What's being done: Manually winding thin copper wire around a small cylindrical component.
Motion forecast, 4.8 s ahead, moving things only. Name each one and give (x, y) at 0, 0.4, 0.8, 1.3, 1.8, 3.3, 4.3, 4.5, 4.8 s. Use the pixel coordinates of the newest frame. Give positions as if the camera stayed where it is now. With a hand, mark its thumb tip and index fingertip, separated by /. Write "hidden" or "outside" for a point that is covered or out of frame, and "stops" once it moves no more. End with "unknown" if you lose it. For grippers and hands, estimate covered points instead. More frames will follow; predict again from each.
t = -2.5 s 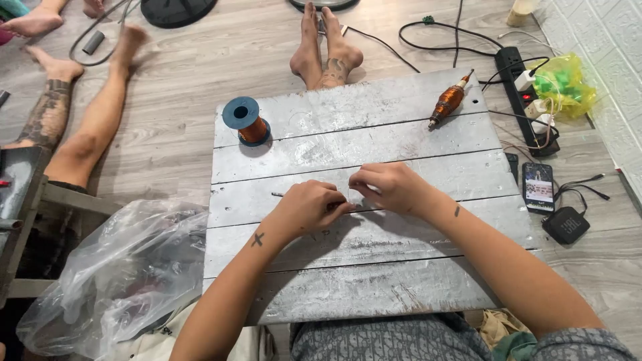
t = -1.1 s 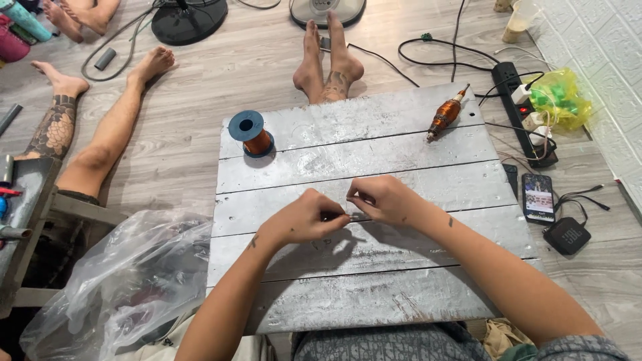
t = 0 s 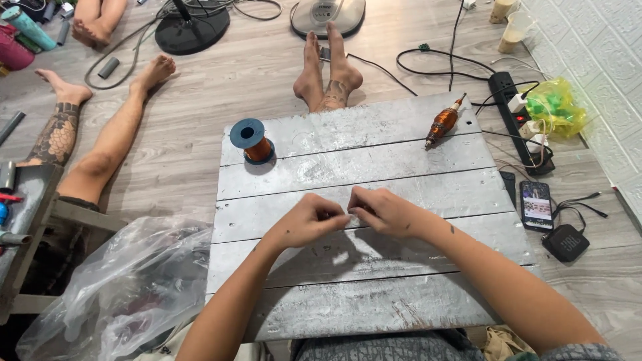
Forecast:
thin metal rod with copper winding: (335, 215) (328, 198) (336, 228) (315, 189) (330, 226) (331, 226) (330, 187) (326, 184) (339, 217)
thin copper wire strand: (350, 212) (341, 211) (347, 215) (337, 205) (340, 214) (347, 213) (340, 201) (345, 198) (349, 201)
left hand: (350, 218)/(343, 230) (329, 201)/(325, 210) (346, 230)/(342, 240) (327, 186)/(327, 201) (343, 233)/(338, 244) (335, 230)/(330, 240) (331, 189)/(333, 192) (327, 186)/(331, 187) (341, 217)/(343, 218)
right hand: (356, 211)/(356, 210) (351, 213)/(354, 215) (352, 209)/(355, 205) (346, 210)/(346, 208) (341, 206)/(344, 208) (352, 209)/(354, 208) (350, 203)/(348, 202) (352, 202)/(354, 200) (356, 192)/(358, 191)

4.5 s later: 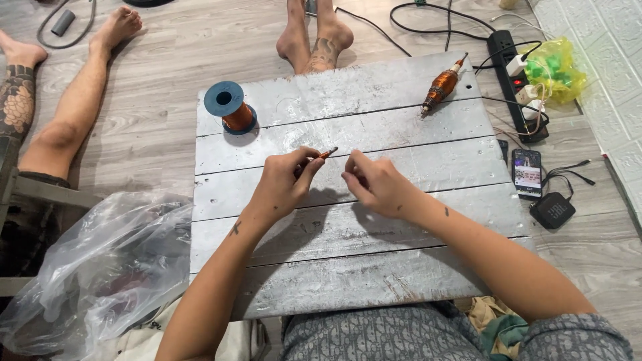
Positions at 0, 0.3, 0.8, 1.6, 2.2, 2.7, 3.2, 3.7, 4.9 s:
thin metal rod with copper winding: (319, 157) (333, 193) (312, 153) (327, 164) (332, 171) (330, 182) (329, 169) (336, 191) (328, 173)
left hand: (320, 160)/(324, 161) (334, 193)/(337, 194) (311, 153)/(315, 159) (327, 164)/(324, 182) (331, 172)/(327, 182) (334, 179)/(338, 193) (330, 170)/(330, 174) (337, 187)/(339, 200) (331, 170)/(334, 179)

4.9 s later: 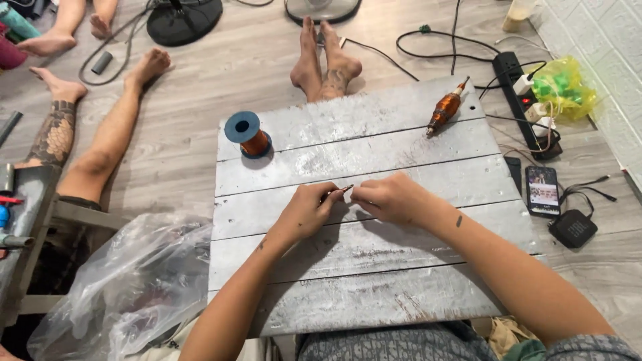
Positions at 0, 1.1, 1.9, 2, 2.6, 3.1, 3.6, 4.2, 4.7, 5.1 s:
thin metal rod with copper winding: (336, 193) (337, 189) (323, 175) (326, 176) (286, 157) (282, 155) (282, 178) (272, 202) (306, 203) (317, 188)
thin copper wire strand: (350, 199) (350, 194) (342, 196) (343, 196) (347, 166) (349, 174) hidden hidden hidden hidden
left hand: (339, 189)/(342, 198) (345, 184)/(339, 201) (328, 174)/(322, 188) (329, 171)/(325, 191) (287, 155)/(294, 185) (281, 153)/(291, 183) (286, 178)/(280, 210) (278, 165)/(285, 156) (305, 164)/(303, 182) (311, 148)/(312, 175)
right hand: (360, 199)/(355, 195) (359, 199)/(354, 192) (353, 196)/(350, 200) (353, 199)/(348, 201) (358, 188)/(347, 164) (359, 181)/(351, 170) (336, 181)/(340, 174) (336, 173)/(333, 152) (340, 179)/(350, 139) (438, 111)/(445, 124)

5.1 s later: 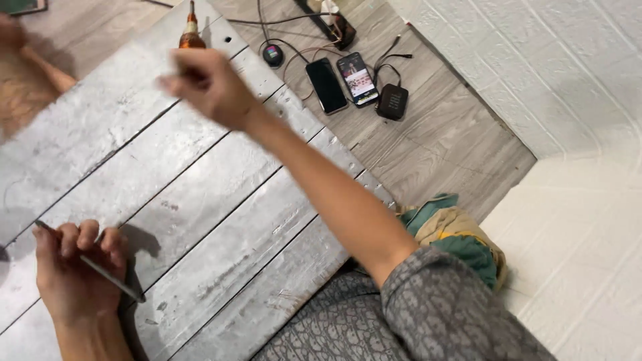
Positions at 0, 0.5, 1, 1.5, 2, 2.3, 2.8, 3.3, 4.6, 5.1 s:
thin metal rod with copper winding: (92, 264) (101, 280) (88, 275) (97, 277) (112, 270) (121, 272) (123, 274) (52, 251) outside outside
thin copper wire strand: hidden hidden (165, 183) (144, 246) (137, 229) (136, 246) (115, 243) hidden (156, 231) (189, 206)
left hand: (32, 228)/(66, 258) (63, 254)/(95, 278) (28, 246)/(79, 270) (47, 249)/(97, 272) (65, 234)/(97, 261) (75, 229)/(101, 260) (71, 237)/(106, 258) (51, 254)/(94, 267) outside/(10, 309) outside/(33, 292)
right hand: (159, 83)/(189, 91) (166, 110)/(199, 130) (153, 182)/(177, 179) (146, 245)/(134, 242) (133, 224)/(124, 232) (135, 237)/(134, 241) (130, 216)/(99, 241) (72, 286)/(85, 275) (164, 239)/(151, 239) (201, 214)/(192, 207)

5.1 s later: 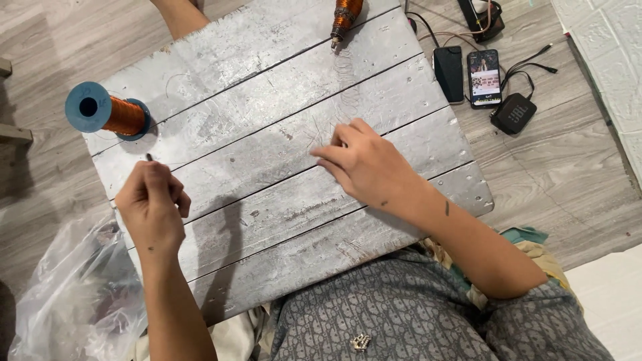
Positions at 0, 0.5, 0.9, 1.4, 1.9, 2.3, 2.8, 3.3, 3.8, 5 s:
thin metal rod with copper winding: (150, 160) (227, 183) (251, 195) (237, 164) (268, 184) (259, 154) (267, 187) (250, 158) (245, 171) (248, 169)
thin copper wire strand: (311, 150) (245, 179) (270, 178) (251, 172) (274, 165) (268, 159) (269, 164) (263, 167) (261, 168) (270, 178)
left hand: (151, 162)/(171, 185) (239, 176)/(236, 190) (256, 198)/(248, 192) (232, 166)/(236, 165) (265, 184)/(266, 188) (252, 157)/(251, 162) (265, 185)/(271, 187) (247, 160)/(257, 164) (254, 169)/(256, 183) (249, 180)/(254, 164)
right hand: (321, 161)/(314, 152) (252, 177)/(254, 177) (269, 171)/(277, 175) (259, 172)/(261, 168) (277, 157)/(278, 159) (274, 162)/(273, 158) (272, 154)/(274, 155) (272, 170)/(261, 162) (268, 163)/(266, 167) (276, 180)/(273, 174)

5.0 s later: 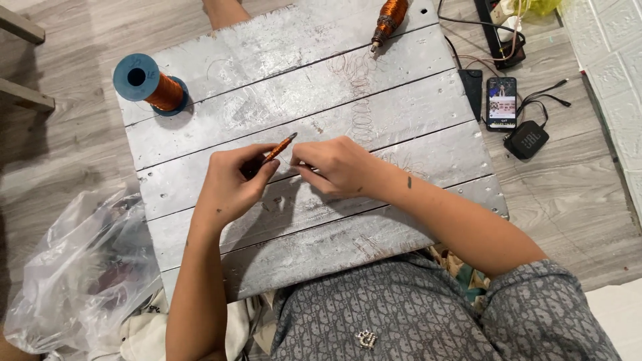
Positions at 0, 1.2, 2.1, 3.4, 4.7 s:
thin metal rod with copper winding: (273, 153) (285, 154) (242, 125) outside (262, 116)
thin copper wire strand: (292, 164) (298, 152) (278, 135) (286, 122) (285, 118)
left hand: (272, 164)/(279, 149) (281, 155)/(284, 163) (241, 132)/(254, 149) outside (269, 117)/(270, 127)
right hand: (298, 167)/(295, 162) (303, 148)/(295, 151) (303, 135)/(297, 134) (310, 132)/(300, 124) (291, 133)/(289, 111)

